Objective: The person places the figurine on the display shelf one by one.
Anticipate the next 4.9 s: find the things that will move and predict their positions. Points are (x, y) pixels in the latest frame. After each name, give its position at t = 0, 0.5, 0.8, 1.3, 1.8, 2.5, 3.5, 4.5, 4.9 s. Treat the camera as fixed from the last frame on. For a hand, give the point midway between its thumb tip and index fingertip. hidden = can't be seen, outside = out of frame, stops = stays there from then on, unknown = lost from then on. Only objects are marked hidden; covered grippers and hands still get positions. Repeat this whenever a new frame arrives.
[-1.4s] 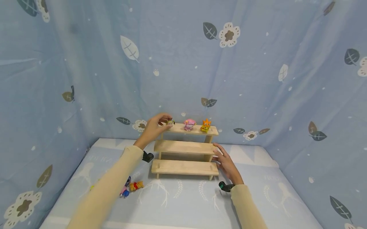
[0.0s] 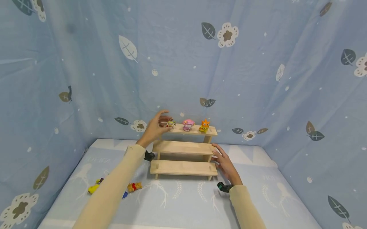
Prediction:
left hand: (169, 120) (159, 124) (150, 130) (139, 146) (128, 160) (117, 173) (102, 189) (101, 191) (104, 193)

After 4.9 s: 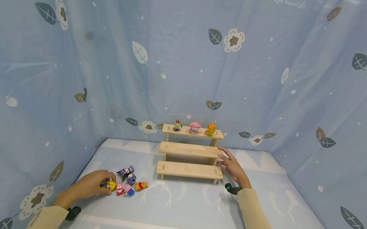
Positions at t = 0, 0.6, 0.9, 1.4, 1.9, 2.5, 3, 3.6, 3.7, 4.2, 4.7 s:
yellow-haired figurine: (110, 185) (113, 176) (115, 170) (119, 166) (124, 161) (131, 158) (134, 156) (141, 153) (142, 152) (149, 150) (157, 149)
left hand: (112, 189) (115, 176) (117, 169) (121, 164) (126, 160) (132, 157) (136, 155) (143, 152) (144, 152) (151, 149) (159, 147)

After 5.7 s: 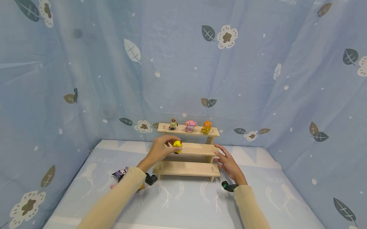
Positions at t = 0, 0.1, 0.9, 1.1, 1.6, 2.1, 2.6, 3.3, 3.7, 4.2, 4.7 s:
yellow-haired figurine: (178, 146) (180, 146) (196, 144) (199, 145) (203, 147) (204, 146) stops
left hand: (179, 145) (182, 145) (198, 143) (201, 143) (205, 145) (206, 144) (208, 145) (185, 146) (171, 146) (151, 155) (129, 163)

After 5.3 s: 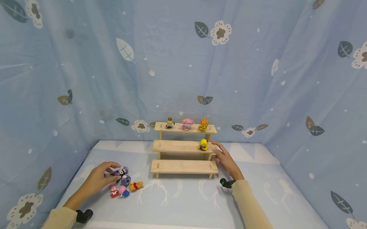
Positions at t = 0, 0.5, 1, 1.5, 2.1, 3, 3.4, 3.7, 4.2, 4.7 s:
black and purple Kuromi figurine: (120, 173) (120, 172) (118, 173) (117, 172) (120, 171) (117, 168) (120, 163) (121, 160) (125, 158) (131, 155)
left hand: (118, 172) (118, 173) (116, 174) (119, 172) (119, 171) (118, 165) (121, 161) (122, 158) (125, 157) (132, 155)

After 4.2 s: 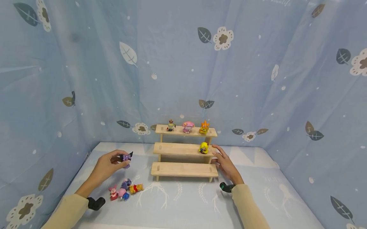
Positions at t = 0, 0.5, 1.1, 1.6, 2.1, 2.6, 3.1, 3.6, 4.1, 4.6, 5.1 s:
black and purple Kuromi figurine: (127, 160) (133, 157) (141, 154) (148, 152) (154, 149) (164, 148) (172, 147) (182, 147) (184, 146) (188, 145) (188, 145)
left hand: (126, 159) (133, 157) (142, 155) (148, 152) (155, 149) (164, 148) (172, 147) (181, 147) (184, 146) (188, 145) (187, 146)

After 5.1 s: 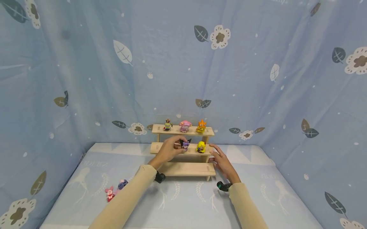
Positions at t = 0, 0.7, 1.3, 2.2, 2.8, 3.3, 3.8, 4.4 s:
left hand: (185, 146) (173, 142) (147, 158) (127, 183) (125, 186) (123, 183) stops

